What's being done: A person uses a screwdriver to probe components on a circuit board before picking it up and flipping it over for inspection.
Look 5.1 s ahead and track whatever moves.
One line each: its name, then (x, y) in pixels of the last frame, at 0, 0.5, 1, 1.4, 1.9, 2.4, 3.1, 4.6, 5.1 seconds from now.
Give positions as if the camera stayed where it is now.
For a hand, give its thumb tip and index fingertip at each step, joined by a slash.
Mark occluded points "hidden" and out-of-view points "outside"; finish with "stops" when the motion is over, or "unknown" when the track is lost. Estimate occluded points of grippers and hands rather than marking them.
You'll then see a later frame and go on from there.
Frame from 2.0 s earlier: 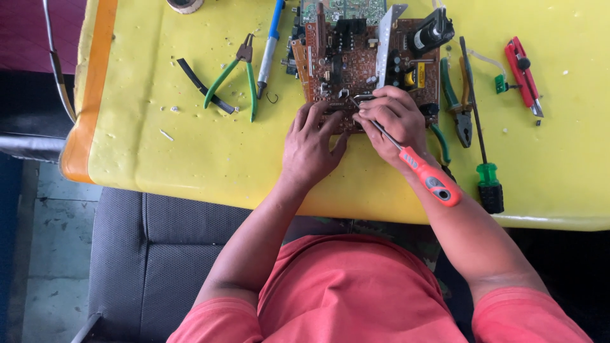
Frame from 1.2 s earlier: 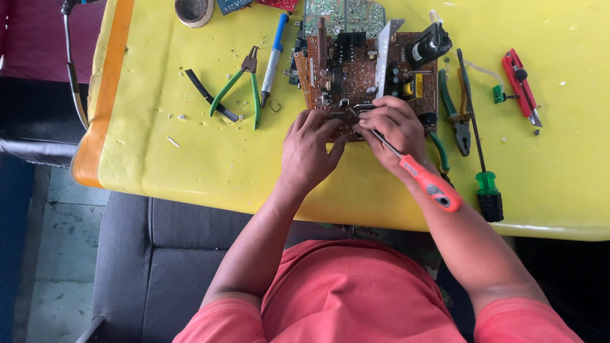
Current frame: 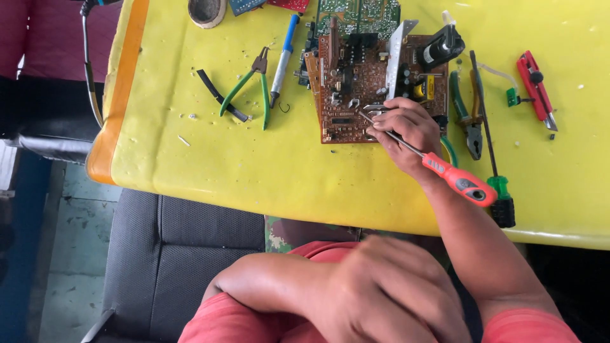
orange-red handled screwdriver: (435, 163) (464, 128) (432, 153) (436, 152) (441, 148) (431, 158) (434, 160) (420, 168) (420, 169)
left hand: outside (345, 111)/(345, 77) (343, 110)/(337, 76) (345, 111)/(339, 82) stops
right hand: (368, 129)/(380, 129) (378, 118)/(387, 118) (367, 121)/(374, 120) (368, 122)/(376, 122) (368, 123)/(374, 124) (367, 119)/(371, 121) (368, 124)/(373, 126) stops

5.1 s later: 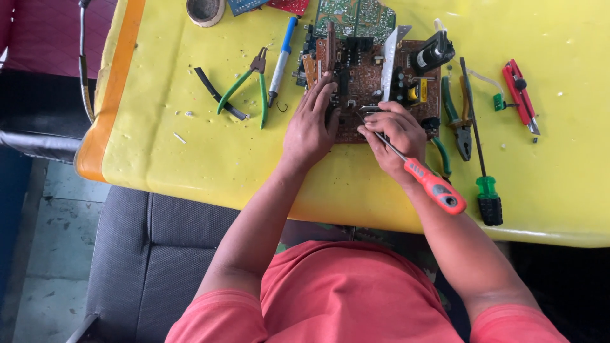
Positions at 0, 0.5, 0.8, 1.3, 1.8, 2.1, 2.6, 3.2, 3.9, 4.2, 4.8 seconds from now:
orange-red handled screwdriver: (415, 168) (418, 171) (410, 169) (417, 171) (417, 167) (420, 171) (412, 173) (413, 180) (426, 162) (417, 169) (423, 170)

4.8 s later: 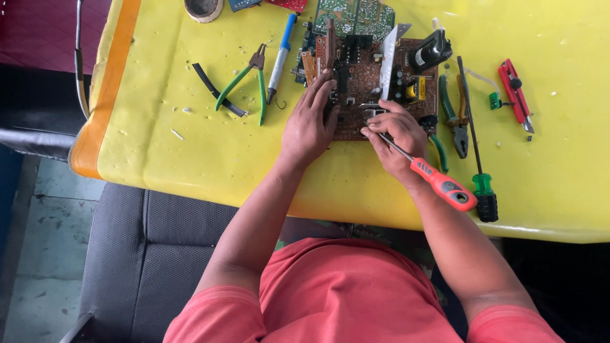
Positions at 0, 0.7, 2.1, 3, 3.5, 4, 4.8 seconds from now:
orange-red handled screwdriver: (421, 167) (420, 167) (419, 166) (416, 169) (415, 170) (411, 169) (424, 124)
right hand: (362, 127)/(371, 129) (361, 125)/(370, 127) (361, 124)/(372, 128) (363, 122)/(374, 126) (365, 121)/(369, 122) (365, 120)/(369, 120) (366, 87)/(372, 88)

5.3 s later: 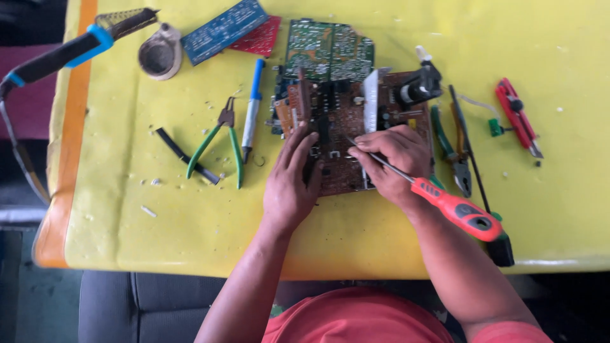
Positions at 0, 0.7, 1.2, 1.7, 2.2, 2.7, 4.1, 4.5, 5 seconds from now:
orange-red handled screwdriver: (424, 189) (422, 207) (465, 177) (446, 174) (421, 177) (385, 177) (408, 176) (414, 173) (415, 174)
right hand: (352, 147)/(358, 150) (367, 152)/(370, 151) (409, 126)/(414, 128) (394, 128)/(397, 127) (363, 131)/(377, 132) (346, 127)/(355, 128) (356, 137)/(362, 140) (358, 136)/(364, 139) (357, 137)/(366, 142)

